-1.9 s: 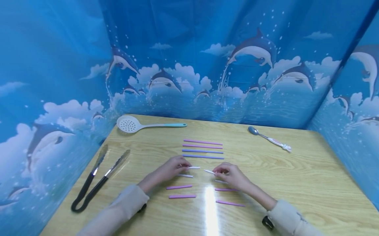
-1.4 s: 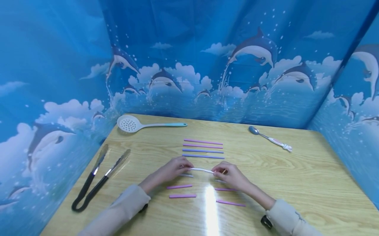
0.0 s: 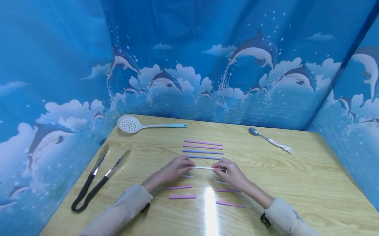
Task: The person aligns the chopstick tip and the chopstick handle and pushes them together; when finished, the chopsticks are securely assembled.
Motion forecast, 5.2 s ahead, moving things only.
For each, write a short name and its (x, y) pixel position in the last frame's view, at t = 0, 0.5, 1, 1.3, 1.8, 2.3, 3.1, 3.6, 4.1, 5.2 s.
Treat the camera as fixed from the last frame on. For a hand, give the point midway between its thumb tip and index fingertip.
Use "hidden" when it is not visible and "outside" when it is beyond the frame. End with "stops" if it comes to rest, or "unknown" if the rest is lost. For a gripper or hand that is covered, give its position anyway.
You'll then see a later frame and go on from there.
white chopstick handle: (184, 176) (184, 176) (184, 176) (184, 176) (184, 176) (184, 176) (183, 176) (190, 174) (192, 174) (193, 168)
white chopstick tip: (225, 183) (225, 183) (225, 183) (225, 183) (225, 183) (225, 183) (227, 184) (219, 179) (214, 178) (214, 171)
left hand: (194, 168) (189, 165) (186, 163) (187, 163) (186, 163) (182, 166) (180, 177) (188, 175) (189, 175) (192, 168)
right hand: (212, 170) (217, 168) (217, 167) (217, 166) (218, 165) (221, 173) (224, 185) (215, 179) (211, 179) (212, 172)

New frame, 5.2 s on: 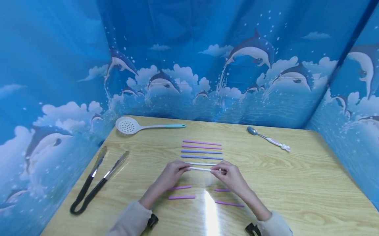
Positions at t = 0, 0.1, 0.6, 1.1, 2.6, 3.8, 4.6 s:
pink chopstick handle: (179, 187) (179, 187) (179, 187) (179, 187) (179, 187) (181, 183) (190, 179)
pink chopstick tip: (225, 190) (225, 190) (225, 190) (225, 190) (225, 190) (224, 189) (214, 183)
left hand: (191, 168) (191, 168) (193, 167) (189, 167) (184, 169) (183, 184) (191, 181)
right hand: (210, 172) (210, 172) (212, 171) (215, 171) (216, 171) (220, 190) (211, 184)

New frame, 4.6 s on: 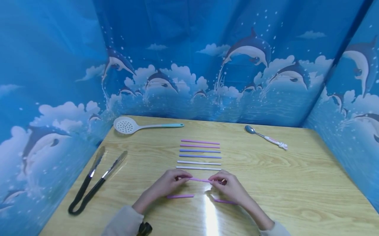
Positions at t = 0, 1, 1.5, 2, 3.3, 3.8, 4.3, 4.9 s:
left hand: (189, 180) (191, 180) (191, 178) (188, 176) (183, 175) (183, 174) (182, 188) (181, 197)
right hand: (209, 183) (207, 182) (206, 180) (214, 178) (213, 176) (213, 176) (218, 195) (222, 204)

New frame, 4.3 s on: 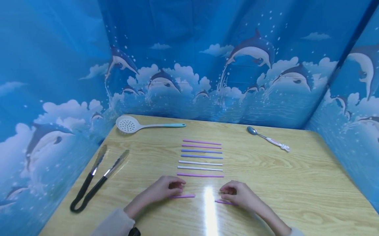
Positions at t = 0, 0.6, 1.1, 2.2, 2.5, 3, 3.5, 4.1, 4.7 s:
pink chopstick handle: (182, 196) (182, 197) (190, 186) (192, 185) (192, 185) (192, 185) (191, 184) (190, 179) (189, 180)
pink chopstick tip: (228, 203) (228, 203) (219, 193) (215, 187) (215, 188) (215, 186) (214, 185) (213, 181) (212, 182)
left hand: (183, 188) (182, 197) (190, 188) (193, 186) (194, 186) (194, 187) (194, 185) (187, 180) (184, 180)
right hand: (220, 195) (224, 205) (215, 194) (214, 189) (213, 189) (213, 189) (212, 186) (217, 183) (214, 183)

